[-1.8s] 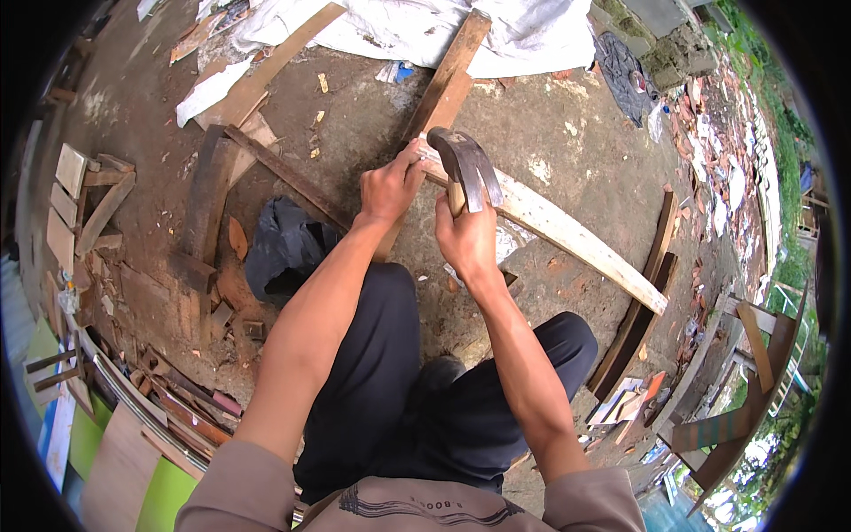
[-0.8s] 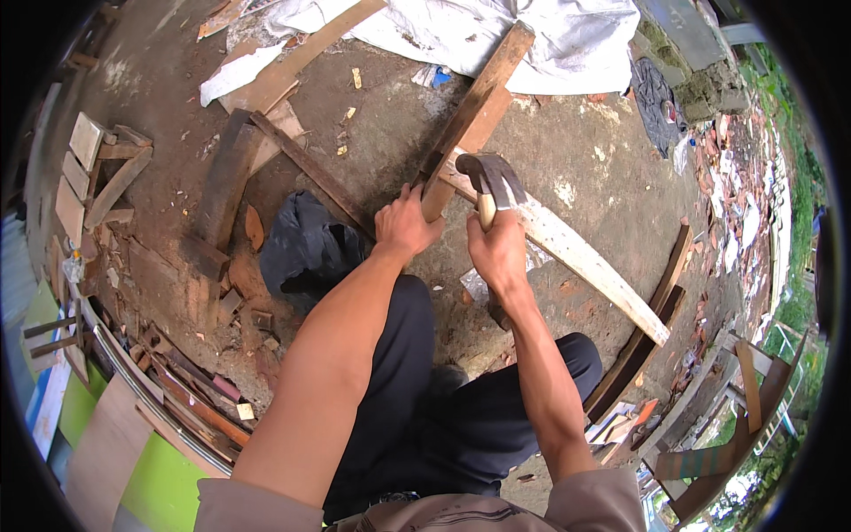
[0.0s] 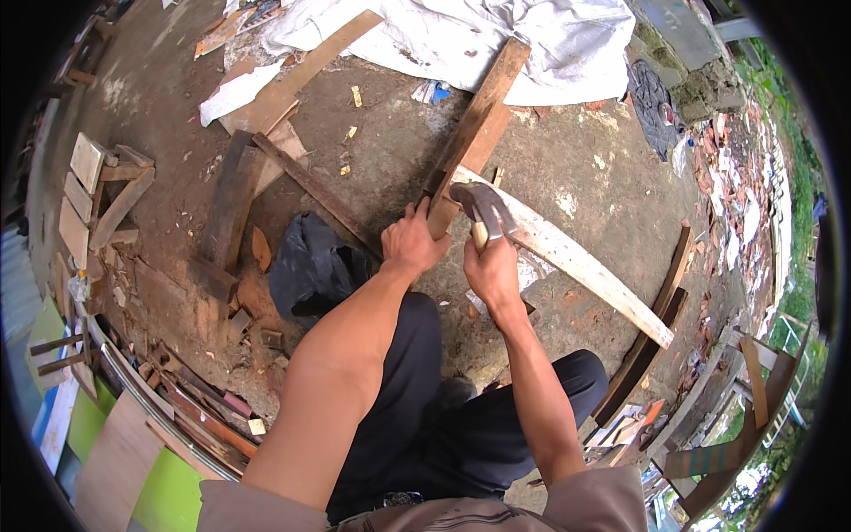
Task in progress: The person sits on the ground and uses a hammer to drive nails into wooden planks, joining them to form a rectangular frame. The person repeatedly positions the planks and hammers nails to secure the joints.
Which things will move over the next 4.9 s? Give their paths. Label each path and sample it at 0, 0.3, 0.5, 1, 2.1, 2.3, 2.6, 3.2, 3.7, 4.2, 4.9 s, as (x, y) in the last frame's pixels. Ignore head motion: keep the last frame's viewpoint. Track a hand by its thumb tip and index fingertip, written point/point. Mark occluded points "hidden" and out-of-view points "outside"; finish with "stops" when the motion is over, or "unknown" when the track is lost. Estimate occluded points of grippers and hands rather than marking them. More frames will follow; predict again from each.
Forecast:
claw hammer with wooden handle: (481, 219) (513, 246) (480, 214) (516, 229) (518, 210) (488, 207) (514, 236) (532, 214) (497, 222) (505, 191) (504, 209)
right hand: (472, 242)/(481, 224) (477, 246)/(479, 232) (472, 236)/(480, 221) (478, 240)/(480, 221) (491, 227)/(494, 208) (485, 235)/(488, 226) (491, 235)/(498, 227) (500, 224)/(501, 227) (488, 231)/(492, 216) (490, 221)/(498, 214) (490, 228)/(495, 204)

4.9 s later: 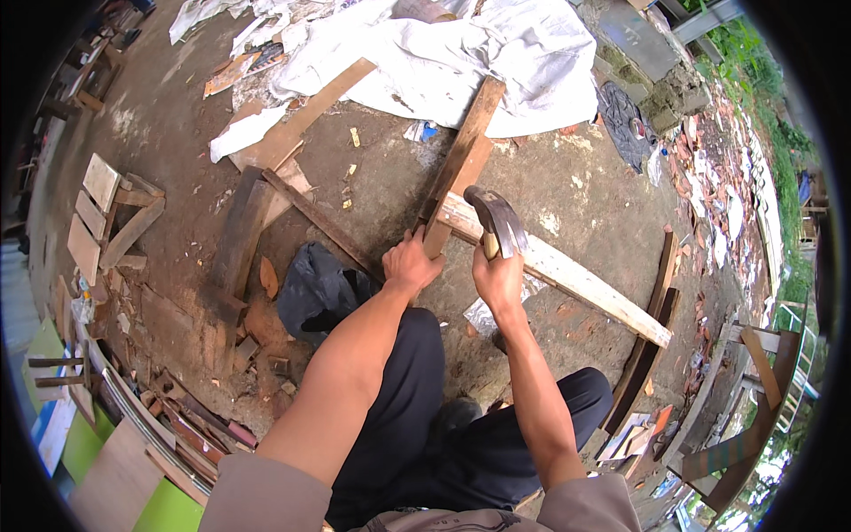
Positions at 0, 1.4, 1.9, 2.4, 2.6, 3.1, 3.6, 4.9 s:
claw hammer with wooden handle: (493, 229) (509, 300) (517, 298) (482, 298) (468, 308) (475, 312) stops
reddish-brown wooden beam: (437, 233) (422, 218) (416, 240) (415, 246) (415, 245) (419, 243) (417, 247) (428, 233)
left hand: (437, 258)/(419, 225) (430, 255)/(401, 219) (398, 314)/(378, 281) (400, 329)/(377, 289) (391, 336)/(372, 291) (373, 359)/(360, 326) (384, 351)/(353, 327) (410, 316)/(378, 300)
right hand: (482, 246)/(486, 225) (521, 331)/(523, 318) (532, 326)/(530, 314) (497, 326)/(497, 317) (486, 335)/(487, 326) (493, 336)/(493, 326) (493, 336)/(492, 331) (478, 337)/(494, 324)

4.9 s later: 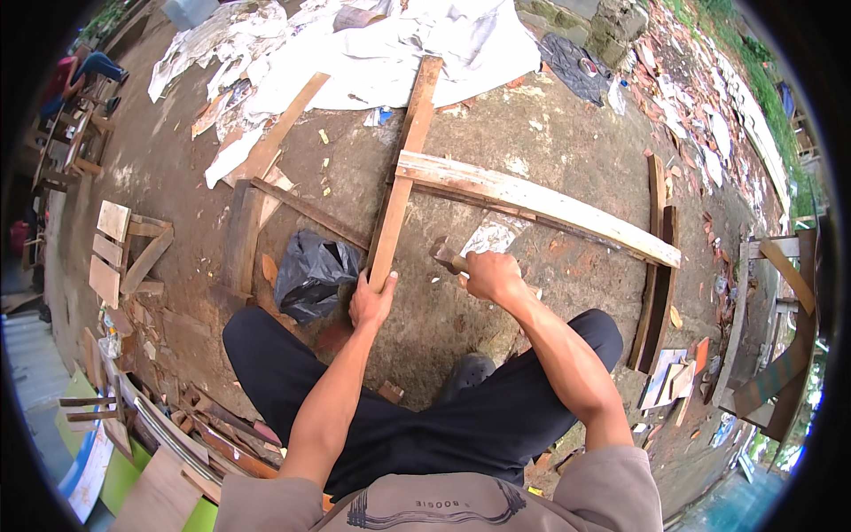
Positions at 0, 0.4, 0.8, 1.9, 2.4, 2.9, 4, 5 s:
claw hammer with wooden handle: (457, 262) (464, 258) (434, 251) (436, 250) (437, 267) stops
reddish-brown wooden beam: (398, 199) (391, 201) (392, 199) (394, 221) stops
left hand: (396, 277)/(367, 272) (390, 286)/(361, 268) (388, 287)/(359, 268) (310, 245)/(309, 252) (306, 274)/(297, 250) (309, 263)/(305, 273) (306, 270)/(301, 258) (308, 282)/(305, 281)
right hand: (463, 281)/(477, 267) (481, 274)/(480, 267) (455, 269)/(449, 263) (434, 268)/(437, 261) (435, 275)/(437, 267) stops

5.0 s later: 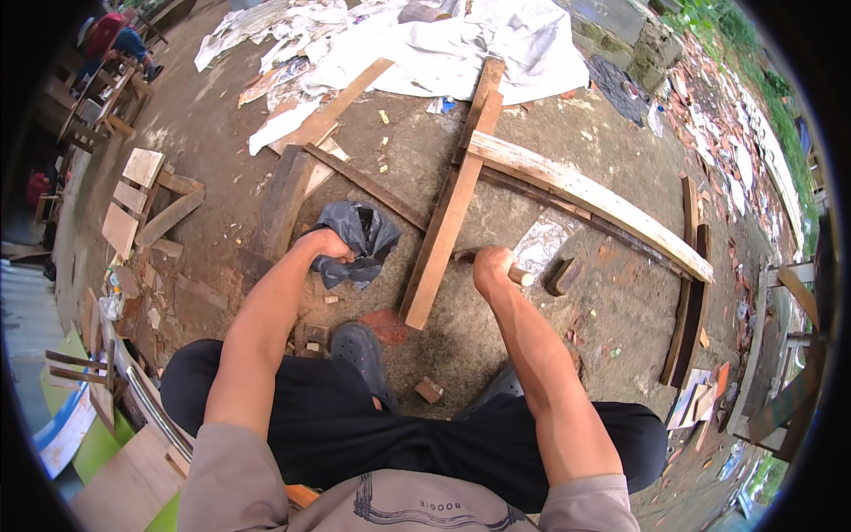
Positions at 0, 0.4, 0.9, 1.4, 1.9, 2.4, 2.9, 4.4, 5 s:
claw hammer with wooden handle: (492, 266) (493, 267) (488, 268) (479, 273) (489, 272) (482, 276) (481, 273) (510, 144) (510, 138)
black plastic bag: (356, 242) (358, 238) (372, 229) stops
small metal nail: hidden (367, 253) (391, 268) (488, 120) (479, 131) stops
left hand: (353, 259)/(348, 260) (366, 247)/(368, 255) (382, 270)/(375, 271) (471, 123)/(469, 119) (475, 130)/(469, 130) (480, 147)/(477, 146) stops
right hand: (487, 273)/(489, 264) (488, 272)/(490, 265) (477, 274)/(480, 265) (463, 278)/(468, 270) (471, 282)/(474, 275) (484, 286)/(489, 290) (481, 285)/(486, 285) (497, 156)/(514, 145) (499, 152)/(513, 136)

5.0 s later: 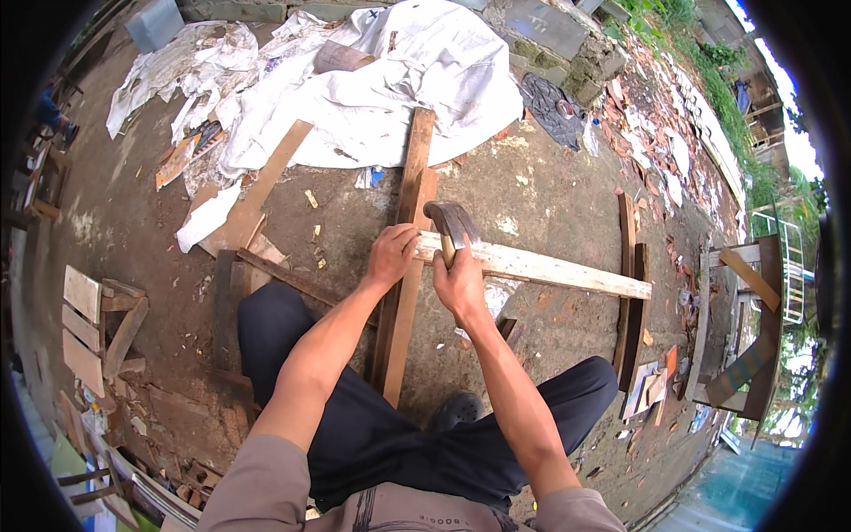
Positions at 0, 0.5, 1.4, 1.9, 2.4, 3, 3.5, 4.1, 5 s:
claw hammer with wooden handle: (449, 237) (441, 240) (450, 245) (447, 239) (445, 256) (448, 248) (488, 238) (449, 243) (489, 231)
left hand: (415, 239)/(414, 231) (417, 239)/(416, 232) (418, 304)/(390, 275) stops
right hand: (439, 257)/(452, 232) (437, 262)/(449, 240) (445, 266)/(455, 250) (438, 260)/(451, 233) (436, 272)/(446, 251) (444, 269)/(453, 254) (460, 243)/(463, 241) (449, 263)/(455, 248) (455, 240)/(460, 235)

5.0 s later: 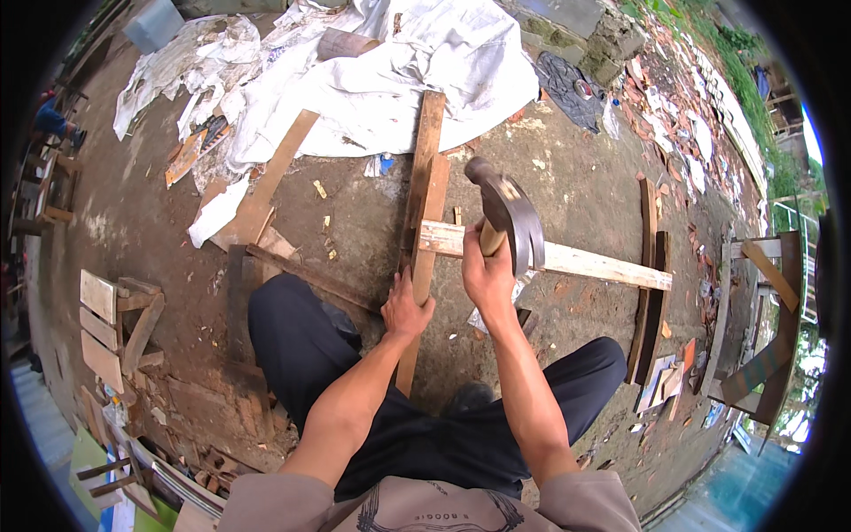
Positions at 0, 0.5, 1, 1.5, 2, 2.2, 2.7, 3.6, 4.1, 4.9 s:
claw hammer with wooden handle: (503, 223) (458, 236) (458, 245) (493, 239) (453, 231) (481, 232) (458, 253) (467, 380) (462, 370) (456, 391)
right hand: (467, 233)/(472, 228) (459, 262)/(467, 249) (458, 268)/(464, 254) (459, 245)/(463, 233) (457, 258)/(463, 243) (453, 245)/(461, 230) (456, 279)/(465, 266) (459, 396)/(465, 395) (460, 391)/(472, 383) (452, 397)/(470, 392)

